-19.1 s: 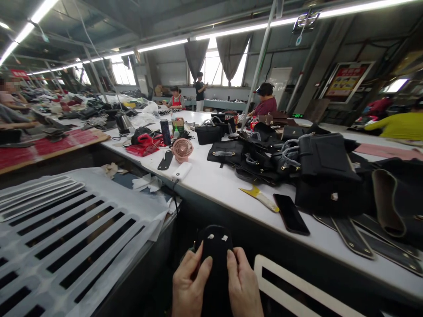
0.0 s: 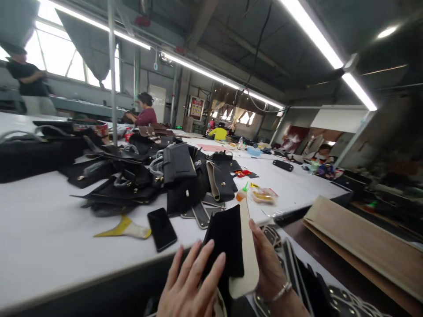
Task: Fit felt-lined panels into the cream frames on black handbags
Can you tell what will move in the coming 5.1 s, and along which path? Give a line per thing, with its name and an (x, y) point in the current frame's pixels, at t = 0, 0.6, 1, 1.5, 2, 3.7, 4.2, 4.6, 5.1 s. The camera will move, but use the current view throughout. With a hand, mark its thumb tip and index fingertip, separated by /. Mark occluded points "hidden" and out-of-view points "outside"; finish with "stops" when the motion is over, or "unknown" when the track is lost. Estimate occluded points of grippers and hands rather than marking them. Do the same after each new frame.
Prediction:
black handbag with cream frame: (198, 308) outside outside outside outside hidden outside outside outside
black felt-lined panel with cream border: (230, 248) (173, 290) (161, 290) (163, 294) (167, 291) outside outside outside outside
left hand: (204, 282)/(220, 259) (154, 316)/outside (150, 314)/outside (150, 313)/outside (160, 303)/outside unknown
right hand: (242, 221)/(233, 213) (202, 288)/(193, 233) (191, 305)/(189, 240) (195, 311)/(194, 243) (194, 314)/(196, 244) outside/(167, 274) outside/(162, 294) outside outside

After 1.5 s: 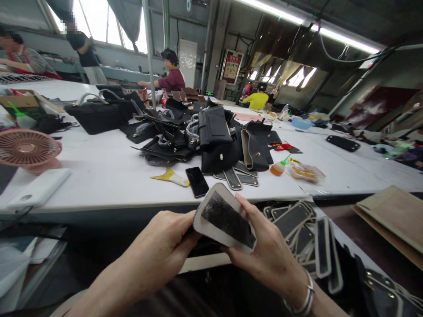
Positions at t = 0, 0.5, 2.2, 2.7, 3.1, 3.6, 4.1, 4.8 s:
black handbag with cream frame: (206, 266) (205, 265) hidden (192, 274) (195, 277) (198, 280) (197, 283) (207, 272)
black felt-lined panel with cream border: (225, 218) (229, 218) (213, 233) (209, 247) (211, 248) (211, 251) (213, 253) (217, 254)
left hand: (202, 230)/(203, 244) (208, 227)/(211, 238) unknown
right hand: (233, 241)/(236, 195) (231, 243)/(236, 196) (217, 246)/(208, 212) (221, 254)/(203, 224) (209, 275)/(199, 236) (210, 262)/(197, 240) (211, 260)/(196, 244) (181, 257)/(171, 248)

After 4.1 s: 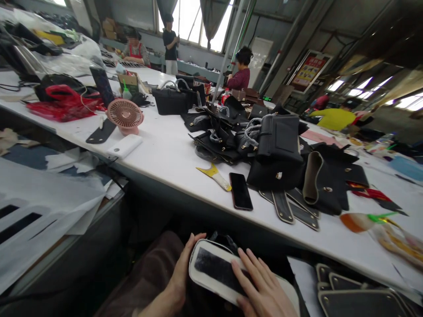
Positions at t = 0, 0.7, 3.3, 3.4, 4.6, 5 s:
black handbag with cream frame: (221, 305) (235, 301) hidden (247, 299) (252, 280) (243, 276)
black felt-lined panel with cream border: (239, 279) (245, 281) (251, 289) (251, 288) (258, 278) (248, 272)
right hand: (241, 289)/(231, 262) (212, 265)/(205, 250) (200, 273)/(200, 253) (202, 272)/(200, 255) unknown

